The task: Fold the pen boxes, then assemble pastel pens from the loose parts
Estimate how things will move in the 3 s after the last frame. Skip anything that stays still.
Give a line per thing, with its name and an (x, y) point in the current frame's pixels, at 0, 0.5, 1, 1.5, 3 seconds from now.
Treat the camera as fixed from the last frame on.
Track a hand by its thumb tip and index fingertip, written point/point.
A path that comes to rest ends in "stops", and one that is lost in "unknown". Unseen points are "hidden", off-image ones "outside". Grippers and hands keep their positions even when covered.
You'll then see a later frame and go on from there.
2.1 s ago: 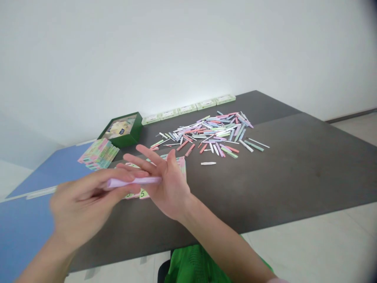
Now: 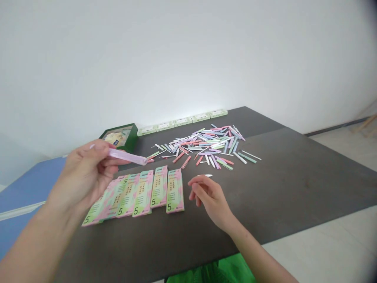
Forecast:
lavender pen: (121, 155) (170, 149) (179, 153) (189, 158) (199, 159)
left hand: (123, 151)/(116, 153) (173, 152)/(170, 153) (187, 155)/(186, 147) (196, 156)/(190, 145) (170, 181)/(169, 181)
right hand: (192, 185)/(189, 188) (231, 187)/(227, 190) (224, 185)/(220, 189) (184, 165)/(188, 165) (206, 154)/(204, 156)

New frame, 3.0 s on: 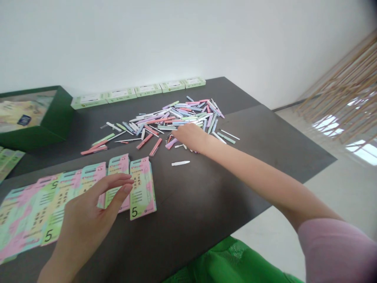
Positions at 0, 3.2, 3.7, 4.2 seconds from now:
lavender pen: (172, 143) hidden (110, 212) (120, 202)
small clear pen clip: hidden hidden (143, 153) (135, 191)
right hand: (180, 136)/(177, 139) (165, 144)/(165, 144) (147, 152)/(148, 154) (151, 172)/(143, 189)

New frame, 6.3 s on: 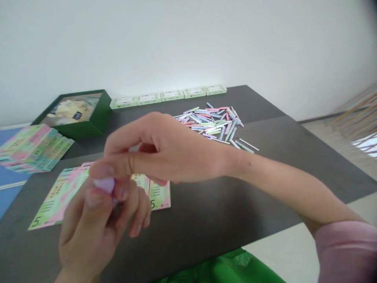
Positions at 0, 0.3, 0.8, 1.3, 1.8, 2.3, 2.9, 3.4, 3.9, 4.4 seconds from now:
lavender pen: (106, 187) (109, 162) (110, 159) (132, 149) (150, 141) (148, 137) (155, 142) (149, 144) (167, 149) hidden
right hand: (95, 168)/(126, 183) (89, 110)/(117, 127) (141, 116)/(151, 132) (184, 144)/(185, 150) (183, 158)/(184, 157) (170, 148)/(169, 150) (165, 154)/(169, 152) (184, 139)/(180, 148) (185, 124)/(174, 123) (165, 154)/(165, 130)

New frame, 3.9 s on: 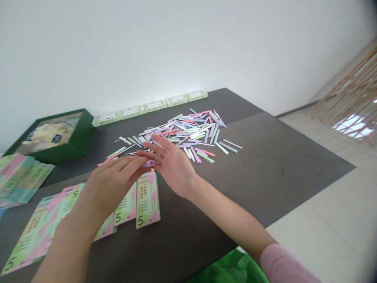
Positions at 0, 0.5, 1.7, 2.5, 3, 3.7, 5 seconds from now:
lavender pen: (147, 164) hidden (125, 172) (135, 170) (145, 173) (141, 185) (147, 180)
left hand: (150, 172)/(147, 164) (140, 174)/(144, 169) (117, 162)/(124, 159) (134, 177)/(139, 167) (134, 186)/(142, 171) (124, 187)/(134, 168) (131, 190)/(136, 179)
right hand: (159, 137)/(150, 136) (134, 172)/(138, 146) (125, 192)/(138, 181) (149, 173)/(154, 175) (139, 173)/(147, 173) (145, 177)/(149, 180) (161, 174)/(162, 185)

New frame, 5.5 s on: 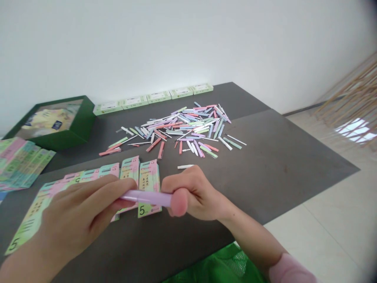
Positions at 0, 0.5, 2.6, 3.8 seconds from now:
lavender pen: (146, 197) (137, 201) (112, 209) (124, 221)
small clear pen clip: hidden hidden (162, 180) (150, 192)
right hand: (172, 204)/(157, 220) (163, 195)/(159, 219) (168, 164)/(162, 169) (148, 191)/(153, 191)

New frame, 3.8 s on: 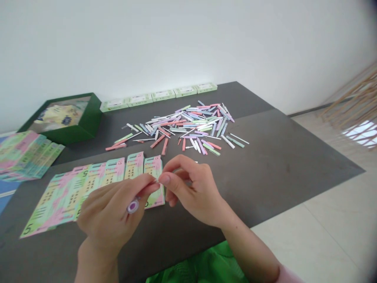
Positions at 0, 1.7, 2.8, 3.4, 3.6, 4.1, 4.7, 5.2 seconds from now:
lavender pen: (133, 206) (130, 196) (52, 181) (31, 205) hidden hidden (101, 235) (153, 226)
left hand: (154, 186)/(159, 178) (134, 182)/(127, 145) outside/(1, 169) unknown
right hand: (156, 179)/(160, 181) (152, 189)/(138, 199) (133, 181)/(122, 182) (66, 219)/(55, 209) unknown

